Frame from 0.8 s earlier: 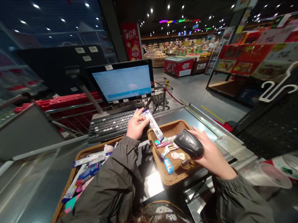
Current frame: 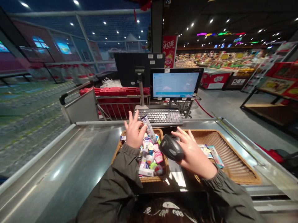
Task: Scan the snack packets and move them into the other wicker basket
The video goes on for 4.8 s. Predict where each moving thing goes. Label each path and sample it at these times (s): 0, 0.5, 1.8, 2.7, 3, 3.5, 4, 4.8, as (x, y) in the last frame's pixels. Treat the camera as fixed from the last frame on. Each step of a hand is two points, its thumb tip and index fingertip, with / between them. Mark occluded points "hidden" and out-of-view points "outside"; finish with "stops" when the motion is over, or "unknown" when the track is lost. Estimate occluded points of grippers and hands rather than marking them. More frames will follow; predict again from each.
black handheld barcode scanner: (171, 148) (166, 152) (167, 153) (200, 146) (228, 151) (257, 157) (252, 158) (247, 156)
long white packet with barcode: (149, 128) (147, 131) (140, 156) hidden hidden hidden hidden hidden
left hand: (145, 125)/(143, 131) (143, 127)/(141, 132) (137, 145)/(135, 151) (167, 148)/(168, 145) (194, 149)/(195, 146) (213, 152)/(207, 146) (210, 152)/(209, 148) (217, 140)/(218, 139)
right hand: (177, 154)/(171, 144) (171, 158)/(166, 147) (172, 161)/(166, 149) (205, 155)/(198, 142) (231, 160)/(225, 146) (257, 165)/(254, 152) (251, 164)/(248, 154) (247, 161)/(246, 149)

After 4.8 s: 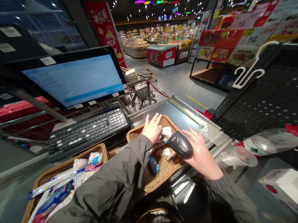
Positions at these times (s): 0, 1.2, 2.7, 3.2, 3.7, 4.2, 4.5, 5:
black handheld barcode scanner: (180, 145) outside (82, 210) (94, 206) (105, 198) (147, 166) (172, 156) (183, 145)
small pale packet: (161, 136) (22, 205) (46, 197) (75, 192) (94, 192) hidden hidden hidden
left hand: (159, 134)/(161, 132) (9, 222)/(25, 205) (27, 205)/(42, 193) (64, 194)/(75, 186) (86, 211)/(92, 195) (113, 182)/(116, 173) (140, 162)/(145, 150) (157, 150)/(157, 144)
right hand: (180, 152)/(179, 138) outside/(57, 219) (92, 222)/(80, 207) (102, 217)/(91, 199) (114, 209)/(102, 190) (152, 178)/(145, 162) (174, 167)/(169, 151) (183, 153)/(181, 139)

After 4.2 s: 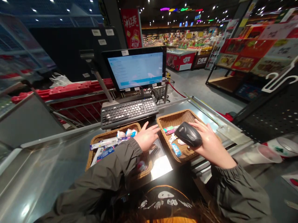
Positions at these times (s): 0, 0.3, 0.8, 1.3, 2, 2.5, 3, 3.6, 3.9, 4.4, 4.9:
black handheld barcode scanner: (188, 134) (207, 131) (215, 127) (213, 128) (210, 123) (172, 135) (153, 155) (144, 157) (141, 158) (140, 161) (139, 161)
long yellow and light blue packet: hidden (181, 134) (181, 134) (181, 134) (183, 118) (141, 126) (125, 134) (123, 140) (119, 140) (118, 142) (110, 144)
left hand: (155, 145)/(156, 141) (173, 138)/(177, 130) (180, 137)/(180, 132) (181, 134)/(182, 132) (178, 113)/(183, 110) (126, 131)/(129, 128) (112, 146)/(109, 141) (107, 151)/(108, 146) (103, 153)/(103, 147) (100, 154)/(101, 149) (95, 158)/(93, 153)
right hand: (192, 142)/(186, 131) (209, 139)/(204, 128) (214, 133)/(212, 123) (213, 134)/(211, 124) (208, 129)/(209, 118) (175, 141)/(170, 133) (158, 161)/(150, 149) (149, 163)/(142, 153) (147, 164)/(139, 155) (145, 167)/(136, 156) (143, 167)/(135, 156)

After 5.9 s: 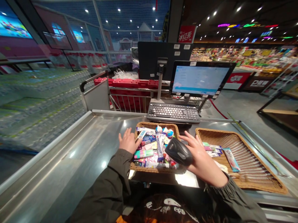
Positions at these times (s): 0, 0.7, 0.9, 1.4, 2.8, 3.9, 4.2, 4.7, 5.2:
black handheld barcode scanner: (179, 152) (235, 157) (257, 161) (283, 163) (293, 159) (202, 145) (194, 148) stops
long pink packet: hidden hidden (220, 144) hidden (242, 143) (172, 128) (164, 131) (163, 133) (164, 134)
left hand: (141, 139)/(135, 140) (199, 148)/(197, 141) (214, 148)/(210, 142) (215, 148)/(214, 146) (238, 145)/(236, 143) (169, 129)/(166, 130) (162, 132)/(160, 132) (160, 134)/(158, 134) (160, 135)/(158, 135)
right hand: (183, 159)/(176, 146) (238, 166)/(233, 151) (259, 170)/(255, 155) (283, 171)/(280, 158) (288, 164)/(291, 151) (209, 153)/(201, 142) (201, 157)/(192, 146) (198, 157)/(191, 145) (201, 157)/(192, 146)

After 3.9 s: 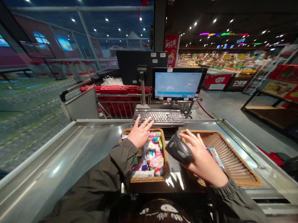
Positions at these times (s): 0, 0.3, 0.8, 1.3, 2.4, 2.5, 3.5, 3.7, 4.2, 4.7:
black handheld barcode scanner: (179, 149) (171, 154) (170, 155) (172, 154) (191, 155) (197, 153) (262, 164) (262, 164) (267, 166) (263, 163)
long pink packet: (153, 134) (146, 138) (145, 140) (146, 140) (157, 147) (157, 147) (156, 145) stops
long white packet with purple ends: hidden hidden hidden hidden hidden hidden (203, 152) (203, 152) (207, 149) (213, 146)
left hand: (150, 136)/(148, 136) (143, 140)/(142, 139) (142, 142)/(140, 142) (142, 143)/(140, 142) (158, 145)/(159, 144) (164, 146)/(164, 143) (199, 154)/(200, 154) (198, 157)/(197, 157) unknown
right hand: (185, 157)/(178, 147) (177, 162)/(170, 151) (175, 163)/(169, 151) (178, 162)/(170, 151) (196, 163)/(188, 148) (203, 162)/(196, 148) (263, 172)/(258, 156) (263, 172)/(258, 157) (268, 174)/(263, 159) (265, 171)/(261, 156)

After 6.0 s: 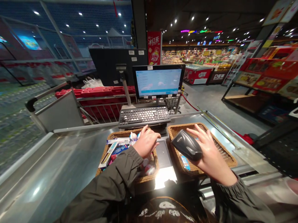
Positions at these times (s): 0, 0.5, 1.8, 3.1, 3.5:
black handheld barcode scanner: (187, 145) (187, 145) (179, 155) (176, 155) (187, 149)
long white packet with purple ends: (151, 144) (144, 142) (150, 141) (137, 143) (138, 143)
left hand: (157, 141)/(160, 139) (149, 144)/(152, 137) (142, 139)/(148, 138) (127, 142)/(129, 141) (129, 142)/(131, 137)
right hand: (191, 152)/(186, 142) (189, 152)/(185, 142) (186, 159)/(177, 148) (182, 160)/(174, 150) (190, 155)/(184, 144)

